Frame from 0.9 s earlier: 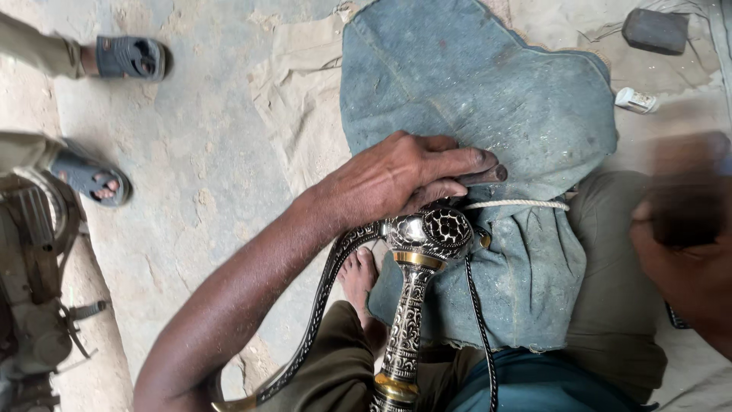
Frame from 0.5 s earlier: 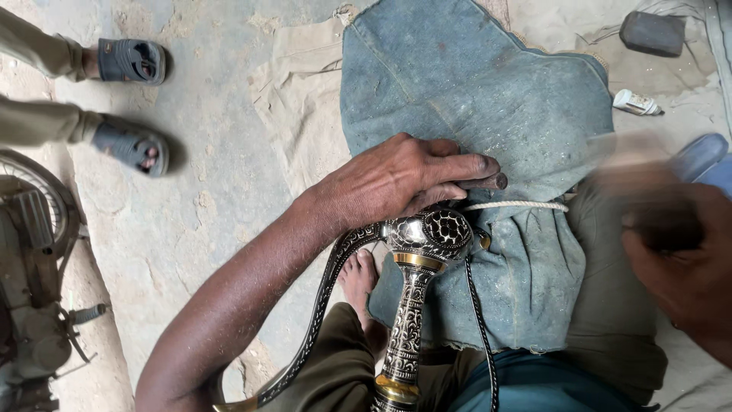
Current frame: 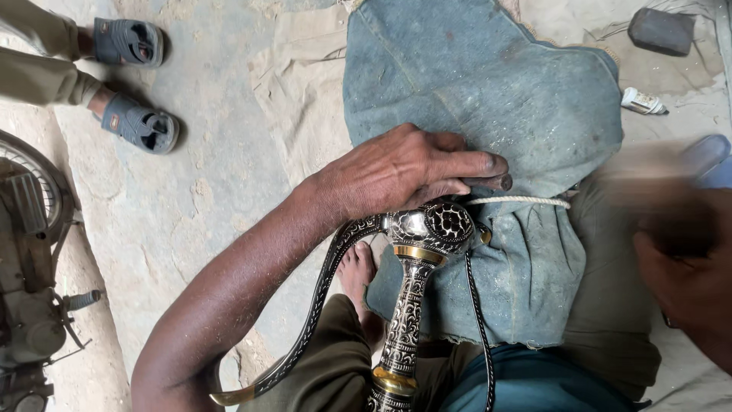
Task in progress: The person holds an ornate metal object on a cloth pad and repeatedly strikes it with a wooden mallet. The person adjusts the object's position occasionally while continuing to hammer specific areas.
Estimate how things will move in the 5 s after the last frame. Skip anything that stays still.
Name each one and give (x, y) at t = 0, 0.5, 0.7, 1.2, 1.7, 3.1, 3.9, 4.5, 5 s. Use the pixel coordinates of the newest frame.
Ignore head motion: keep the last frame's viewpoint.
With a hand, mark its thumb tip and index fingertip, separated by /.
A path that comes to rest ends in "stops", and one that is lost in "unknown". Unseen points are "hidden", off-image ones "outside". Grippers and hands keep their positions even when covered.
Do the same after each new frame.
ornate engraved metal ewer: (416, 260) (417, 259) (417, 260) (415, 260) (416, 259) (435, 264) (459, 284) (451, 345) (453, 301)
wooden mallet stick: (661, 206) (605, 202) (613, 176) (695, 246) (657, 178) (681, 335) (678, 271) (615, 351) (615, 351)
small metal chisel: (489, 182) (490, 183) (503, 177) (500, 181) (481, 168) (538, 190) (491, 117) hidden hidden
left hand: (470, 193)/(506, 163) (474, 193)/(511, 165) (487, 192)/(524, 163) (481, 195)/(519, 167) (461, 187)/(492, 153) (521, 193)/(551, 174) (474, 171)/(477, 141) (372, 310)/(363, 269) (376, 306)/(373, 263)
right hand: (638, 241)/(650, 210) (646, 244)/(659, 217) (655, 231)/(672, 214) (632, 242)/(651, 235) (644, 242)/(665, 225) (610, 343)/(637, 285) (641, 312)/(650, 291) (540, 411)/(512, 381) outside/(549, 389)

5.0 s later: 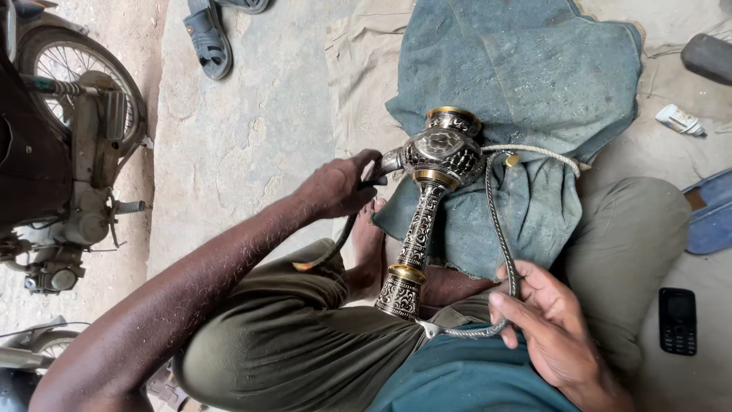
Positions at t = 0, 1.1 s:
ornate engraved metal ewer: (432, 187) (519, 175)
left hand: (371, 192)/(378, 158) (315, 112)/(311, 84)
right hand: (499, 299)/(494, 277) (492, 304)/(431, 210)

